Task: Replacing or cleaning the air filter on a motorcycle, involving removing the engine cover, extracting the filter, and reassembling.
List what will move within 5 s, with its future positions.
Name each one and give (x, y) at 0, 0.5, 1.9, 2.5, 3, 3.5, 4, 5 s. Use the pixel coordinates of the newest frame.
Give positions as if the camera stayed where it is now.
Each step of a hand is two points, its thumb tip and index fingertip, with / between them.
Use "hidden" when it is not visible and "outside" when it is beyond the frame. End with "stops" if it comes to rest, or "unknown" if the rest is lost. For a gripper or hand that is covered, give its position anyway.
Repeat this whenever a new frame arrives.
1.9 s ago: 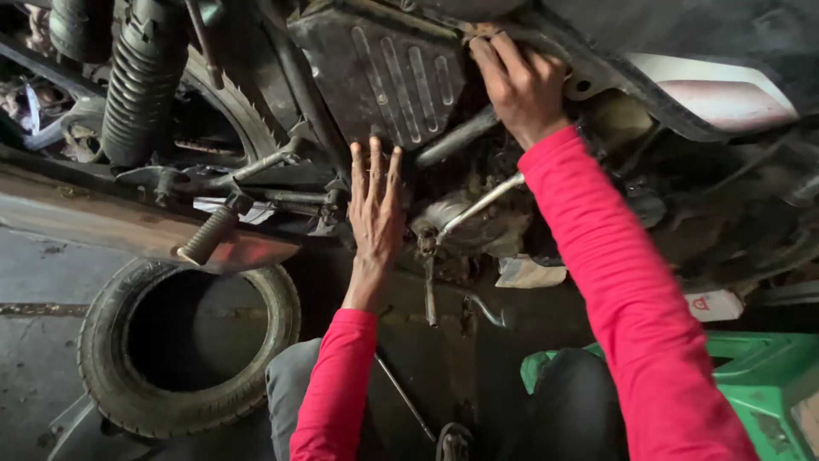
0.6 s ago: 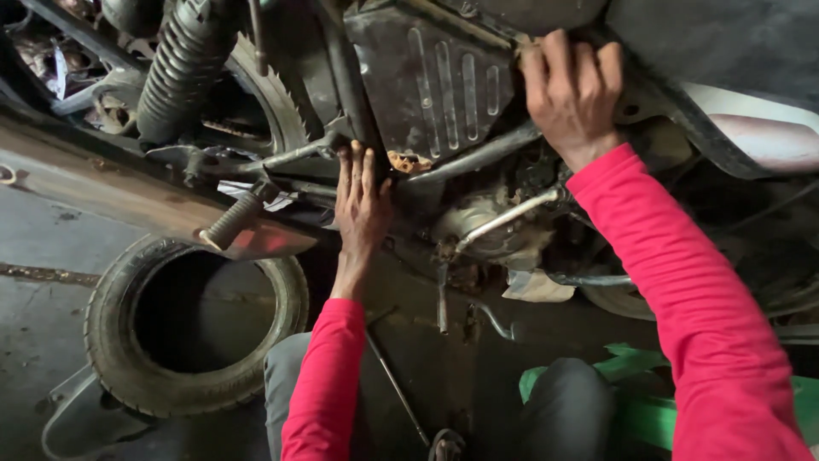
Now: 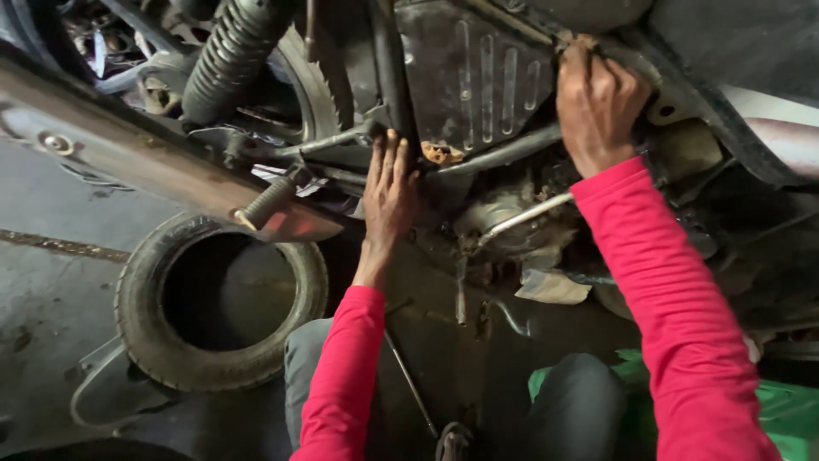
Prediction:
left hand: (415, 171)/(403, 139) (467, 169)/(459, 131) (432, 167)/(468, 129) (430, 166)/(468, 128) (435, 160)/(467, 127) (430, 165)/(466, 127) stops
right hand: (579, 55)/(576, 62) (575, 71)/(572, 56) (572, 55)/(573, 53) (575, 54)/(567, 50) (577, 66)/(565, 49) (577, 59)/(567, 47) (577, 49)/(576, 57) (575, 45)/(568, 50)

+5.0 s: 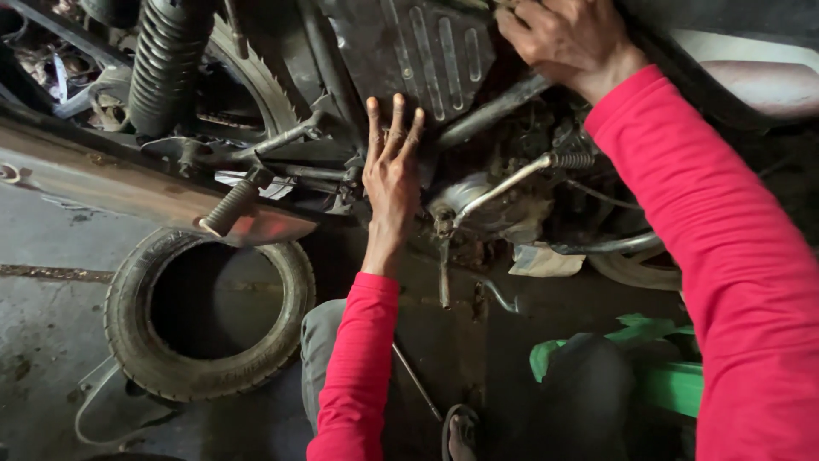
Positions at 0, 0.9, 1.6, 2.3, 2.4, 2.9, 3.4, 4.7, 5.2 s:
black ribbed air filter cover: (412, 54) (413, 56) (425, 66) (423, 61) (425, 62) (425, 58) stops
left hand: (396, 154)/(423, 108) (484, 60)/(497, 23) (517, 44)/(514, 6) (516, 46)/(521, 12) (521, 52)/(529, 13) (531, 43)/(535, 5) (521, 40)/(516, 22) (523, 32)/(519, 19) (535, 53)/(525, 33)
right hand: (518, 6)/(513, 13) (542, 70)/(545, 65) (480, 120)/(498, 84) (471, 126)/(492, 82) (471, 125)/(491, 85) (474, 124)/(495, 97) (474, 128)/(492, 97) (476, 119)/(493, 85) (462, 121)/(499, 71)

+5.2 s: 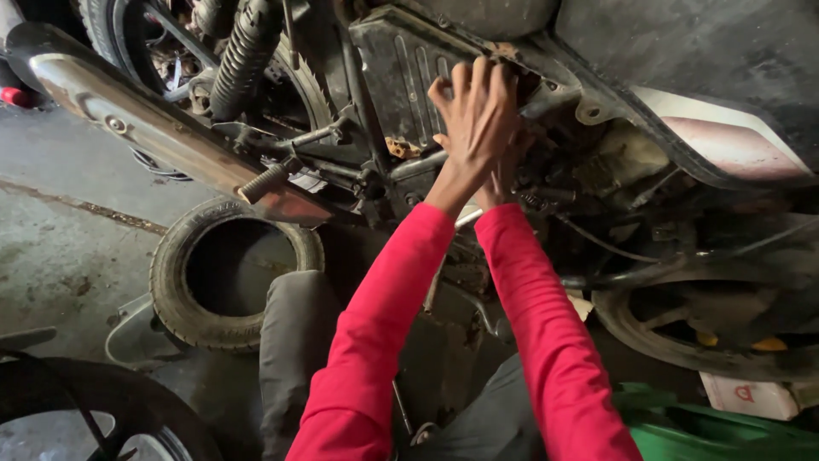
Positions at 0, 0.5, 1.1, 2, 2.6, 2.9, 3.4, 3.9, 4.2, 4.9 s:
black ribbed air filter cover: (416, 77) (431, 80) (431, 80) (429, 89) (425, 91) (411, 107) (392, 289) (399, 328) (400, 326) (500, 290)
left hand: (500, 89)/(493, 72) (349, 2)/(345, 2) outside (340, 86)/(342, 85) (352, 93)/(351, 96) (334, 109)/(331, 111) (359, 241)/(366, 235) (365, 232)/(375, 233) (364, 230)/(376, 233) (368, 258)/(366, 273)
right hand: (445, 140)/(482, 104) (439, 137)/(484, 113) (437, 136)/(483, 113) (439, 137)/(486, 125) (441, 139)/(494, 113) (440, 151)/(509, 112) (433, 298)/(461, 271) (446, 351)/(472, 312) (451, 343)/(475, 313) (550, 307)/(562, 284)

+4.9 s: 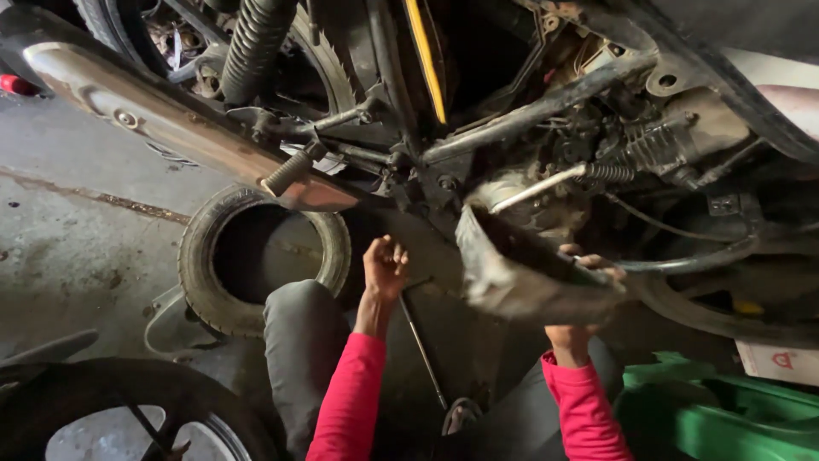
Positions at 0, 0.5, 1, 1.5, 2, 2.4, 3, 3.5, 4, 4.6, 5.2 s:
black ribbed air filter cover: (531, 271) (472, 256) (448, 241) (368, 246) (372, 249) (375, 249) (381, 248) (378, 247) (379, 246) (386, 258) (376, 234)
left hand: (383, 237)/(383, 252) (383, 247)/(394, 253) (357, 263)/(387, 253) (302, 245)/(324, 237) (312, 245)/(329, 244) (318, 239)/(335, 241) (327, 234)/(340, 242) (326, 234)/(340, 238) (326, 237)/(332, 252) (328, 243)/(343, 245) (339, 239)/(354, 243)
right hand: (587, 289)/(600, 262) (543, 321)/(567, 301) (495, 295)/(498, 306) (462, 157)/(468, 142) (416, 75)/(447, 54) (416, 65)/(429, 63) (415, 52)/(429, 53) (410, 48)/(436, 22) (428, 65)/(449, 35) (403, 79)/(447, 11) (316, 336)/(319, 335)

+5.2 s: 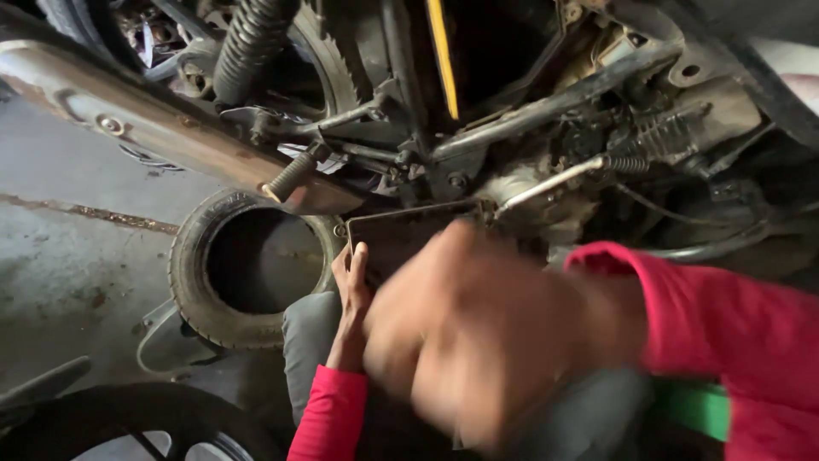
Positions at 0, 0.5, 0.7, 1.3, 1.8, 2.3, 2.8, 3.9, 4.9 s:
black ribbed air filter cover: (397, 237) (416, 254) (417, 257) (416, 258) (403, 264) (407, 206) (423, 197) (481, 65) (483, 39)
left hand: (359, 245)/(372, 247) (362, 245)/(371, 253) (361, 248)/(373, 243) (352, 250)/(365, 256) (356, 252)/(369, 250) (336, 215)/(355, 229) (309, 220)/(340, 218) (373, 2)/outside (371, 17)/(385, 19)

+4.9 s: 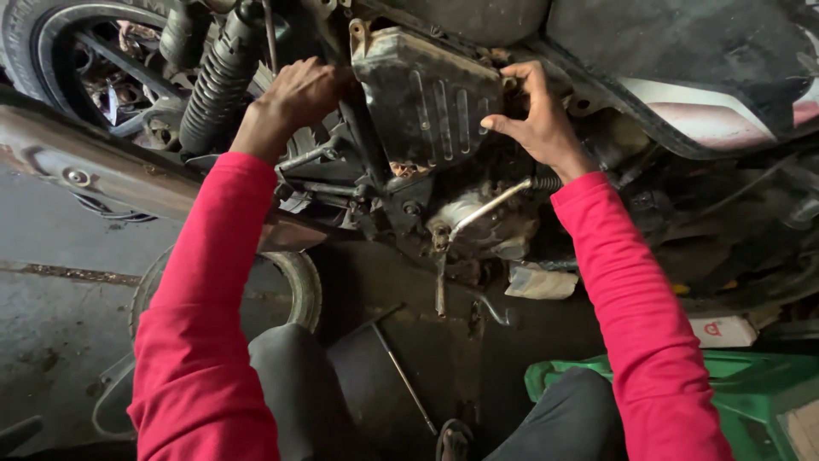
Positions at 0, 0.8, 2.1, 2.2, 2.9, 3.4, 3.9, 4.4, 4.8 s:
left hand: (332, 83)/(345, 83) (347, 108)/(339, 74) (408, 169)/(381, 114) (407, 168)/(379, 114) (388, 125)/(347, 71) (380, 102)/(369, 113) (373, 106)/(361, 113) (374, 103)/(349, 75) (374, 105)/(352, 80)
right hand: (483, 123)/(505, 73) (481, 110)/(499, 68) (473, 110)/(491, 71) (472, 108)/(492, 71) (479, 106)/(501, 90) (481, 106)/(502, 92) (471, 111)/(492, 100) (451, 123)/(492, 98) (456, 120)/(494, 94)

